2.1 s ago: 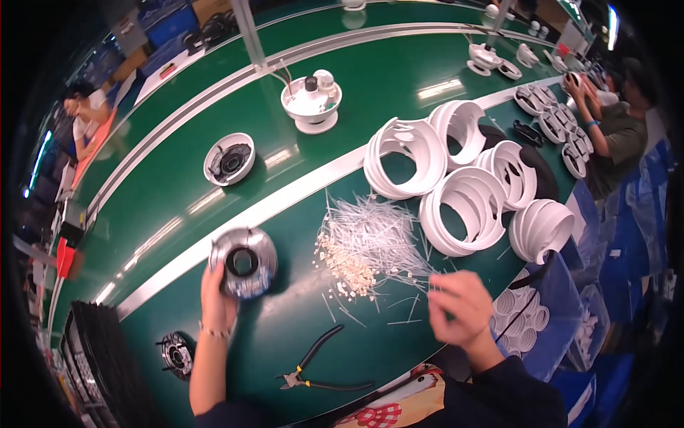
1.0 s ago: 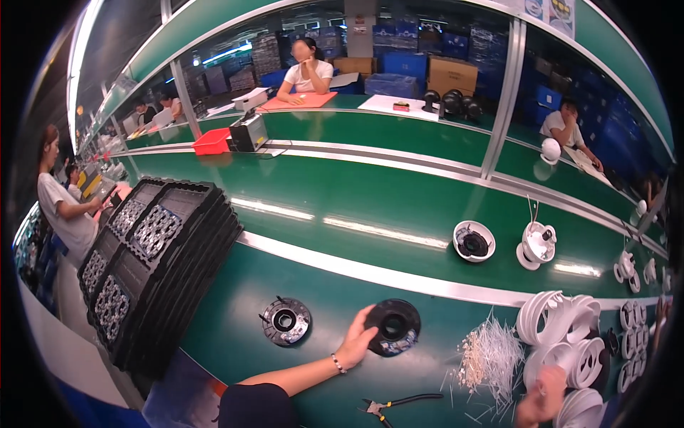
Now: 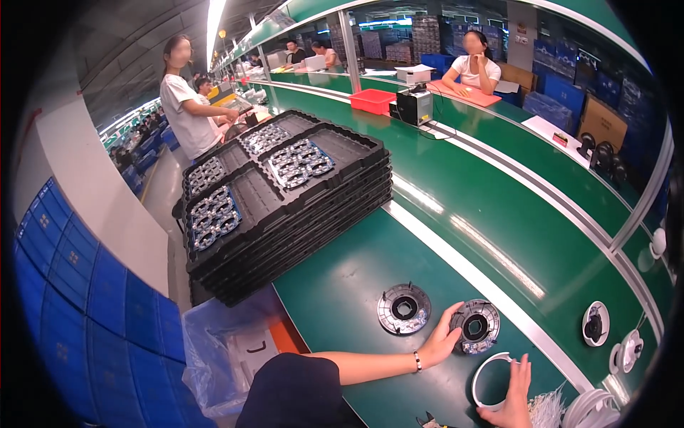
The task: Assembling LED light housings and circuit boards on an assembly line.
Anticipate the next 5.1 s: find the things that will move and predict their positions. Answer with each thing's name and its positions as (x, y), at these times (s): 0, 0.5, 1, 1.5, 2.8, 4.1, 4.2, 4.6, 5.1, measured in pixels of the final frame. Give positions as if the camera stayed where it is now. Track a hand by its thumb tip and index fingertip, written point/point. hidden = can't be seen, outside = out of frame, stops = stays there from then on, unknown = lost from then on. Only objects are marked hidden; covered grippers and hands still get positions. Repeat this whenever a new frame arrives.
black disc with circuit board: (474, 325) (483, 315) (532, 371) (520, 385) (554, 319) (581, 328) stops
white plastic housing ring: (496, 382) (485, 381) (534, 391) (524, 386) (550, 314) (581, 328) stops
black disc with circuit board: (404, 308) (404, 308) (404, 308) (404, 308) (404, 308) (469, 309) (484, 317) (479, 315) (486, 316)
white plastic housing ring: hidden outside outside outside outside (469, 358) (476, 364) (476, 368) (500, 367)
left hand: (460, 329)/(461, 301) (459, 319)/(457, 297) (509, 381)/(519, 356) (513, 348)/(530, 363) (529, 270)/(530, 269) (453, 286)/(460, 273) (470, 298)/(477, 283) (467, 310)/(474, 285) (484, 309)/(486, 287)
right hand: (480, 410)/(519, 362) (457, 404)/(514, 360) (511, 401)/(556, 383) (482, 407)/(550, 369) outside (457, 401)/(465, 393) (463, 401)/(490, 377) (457, 397)/(496, 346) (483, 404)/(526, 343)

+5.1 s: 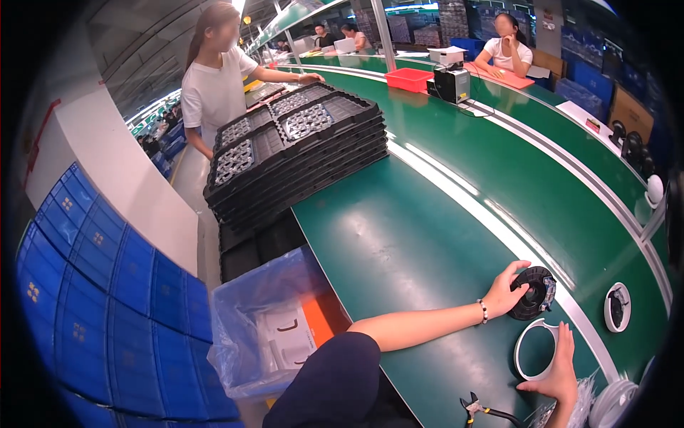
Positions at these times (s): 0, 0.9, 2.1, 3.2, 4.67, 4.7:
black disc with circuit board: (530, 292) (529, 315) (527, 320) (522, 309) (538, 339) (538, 340)
white plastic housing ring: (538, 351) (545, 318) (528, 322) (511, 310) (535, 344) (535, 345)
left hand: (527, 285)/(529, 262) (530, 303)/(544, 305) unknown
right hand: (520, 389)/(566, 324) (520, 342)/(574, 299) (508, 352)/(560, 292) (496, 341)/(554, 285) (571, 312)/(554, 325) (570, 312)/(554, 325)

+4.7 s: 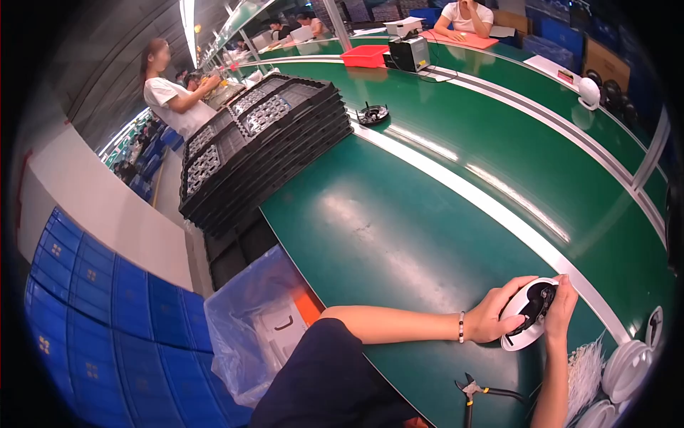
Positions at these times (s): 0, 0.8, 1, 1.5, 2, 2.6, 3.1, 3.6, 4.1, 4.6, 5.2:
black disc with circuit board: (532, 309) (517, 325) (522, 327) (525, 330) (524, 331) (526, 331) (524, 334) (526, 336) (544, 334) (542, 315) (500, 271)
white plastic housing ring: (531, 312) (517, 327) (523, 327) (525, 330) (524, 330) (526, 331) (524, 333) (526, 336) (545, 335) (543, 315) (501, 268)
left hand: (520, 317)/(535, 275) (518, 308)/(533, 286) (523, 302)/(531, 292) (524, 301)/(526, 298) (522, 300)/(521, 301) (523, 301)/(524, 299) (522, 301)/(525, 284) (522, 296)/(526, 290) (522, 307)/(525, 284) (522, 329)/(524, 279) (498, 303)/(483, 250)
right hand: (565, 274)/(550, 289) (538, 269)/(542, 286) (543, 266)/(546, 286) (538, 269)/(541, 290) (535, 272)/(539, 292) (533, 275)/(539, 293) (533, 276)/(539, 291) (539, 275)/(543, 287) (579, 290)/(569, 297) (593, 275)/(573, 268) (551, 229)/(535, 232)

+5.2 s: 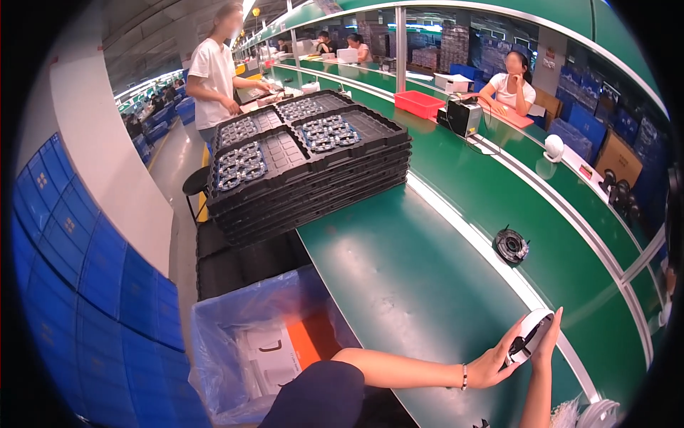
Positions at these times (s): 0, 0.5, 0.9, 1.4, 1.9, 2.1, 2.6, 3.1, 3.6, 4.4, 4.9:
black disc with circuit board: (529, 339) (534, 378) (578, 355) (601, 344) (623, 372) stops
white plastic housing ring: (530, 337) (535, 378) (578, 355) (601, 343) (623, 372) stops
black disc with circuit board: (510, 245) (510, 245) (510, 245) (510, 245) (510, 245) (510, 245) (510, 245) (551, 297) (544, 298) (538, 289) (541, 288)
white plastic housing ring: hidden hidden hidden hidden hidden hidden hidden hidden (540, 383) (525, 366) (525, 366)
left hand: (516, 364)/(519, 323) (519, 374)/(519, 347) (564, 345)/(560, 330) (586, 330)/(575, 310) (533, 340)/(537, 335) (532, 342)/(535, 337) (534, 350)/(537, 347) (543, 277)/(541, 263) (526, 285)/(529, 274) (520, 278)/(521, 266) (520, 282)/(518, 271)
right hand: (559, 311)/(544, 311) (558, 377)/(545, 365) outside/(539, 421) outside outside outside outside unknown

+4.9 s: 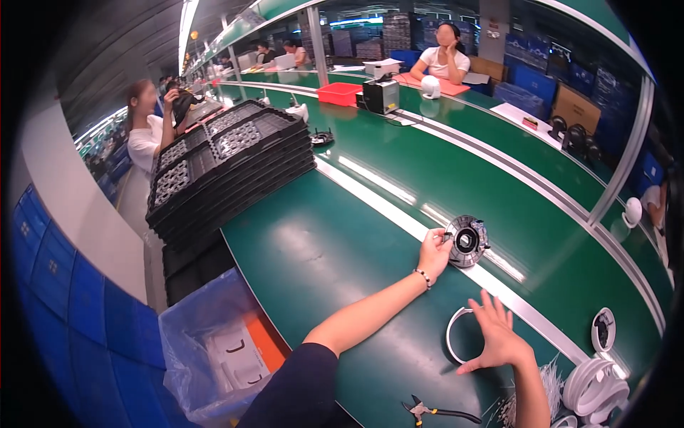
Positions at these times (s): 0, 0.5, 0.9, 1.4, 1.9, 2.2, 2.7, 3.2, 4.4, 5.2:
black disc with circuit board: (466, 241) (466, 237) (485, 260) (491, 302) (492, 297) (487, 302) (490, 314) (503, 292) (499, 299) (506, 302)
white plastic housing ring: (470, 336) (465, 344) (531, 289) (505, 301) (502, 296) (481, 302) (485, 314) (501, 293) (493, 300) (502, 304)
left hand: (450, 240)/(445, 230) (455, 248)/(449, 233) (473, 272)/(471, 256) (482, 274)/(512, 288) (476, 265)/(502, 280) (470, 267)/(495, 281) (468, 260)/(502, 293) (470, 261)/(498, 278) (472, 277)/(492, 286) (471, 270)/(488, 290)
right hand: (458, 372)/(481, 299) (445, 374)/(487, 309) (522, 301)/(549, 271) (487, 320)/(532, 276) (474, 321)/(525, 275) (456, 332)/(510, 276) (467, 350)/(505, 279) (472, 314)/(524, 275) (455, 326)/(507, 284) (488, 327)/(498, 307)

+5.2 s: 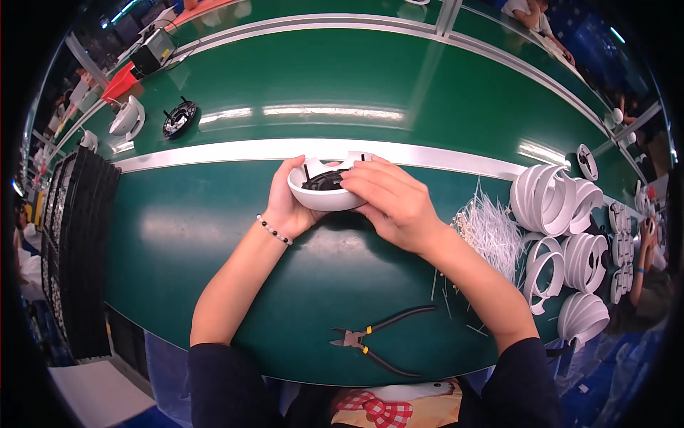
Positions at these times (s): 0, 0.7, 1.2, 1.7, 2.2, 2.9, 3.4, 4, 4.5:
black disc with circuit board: (327, 181) (417, 122) (415, 103) stops
white plastic housing ring: (328, 185) (417, 121) (416, 103) stops
black disc with circuit board: (180, 119) (180, 119) (180, 119) (180, 119) (180, 119) (265, 111) (324, 140) (355, 173) (354, 190)
white plastic housing ring: (545, 273) (545, 273) (541, 265) (543, 260) (486, 262) (362, 259) (351, 262) (386, 175) (365, 182)
left hand: (299, 153)/(338, 160) (323, 97)/(341, 98) (323, 87)/(315, 85) (300, 120)/(297, 107) (283, 92)/(278, 76) (246, 103)/(246, 99) (308, 139)/(303, 125) (342, 177)/(371, 155) (321, 150)/(369, 150)
right hand: (360, 206)/(348, 180) outside (537, 293)/(546, 281) (533, 272)/(539, 267) unknown

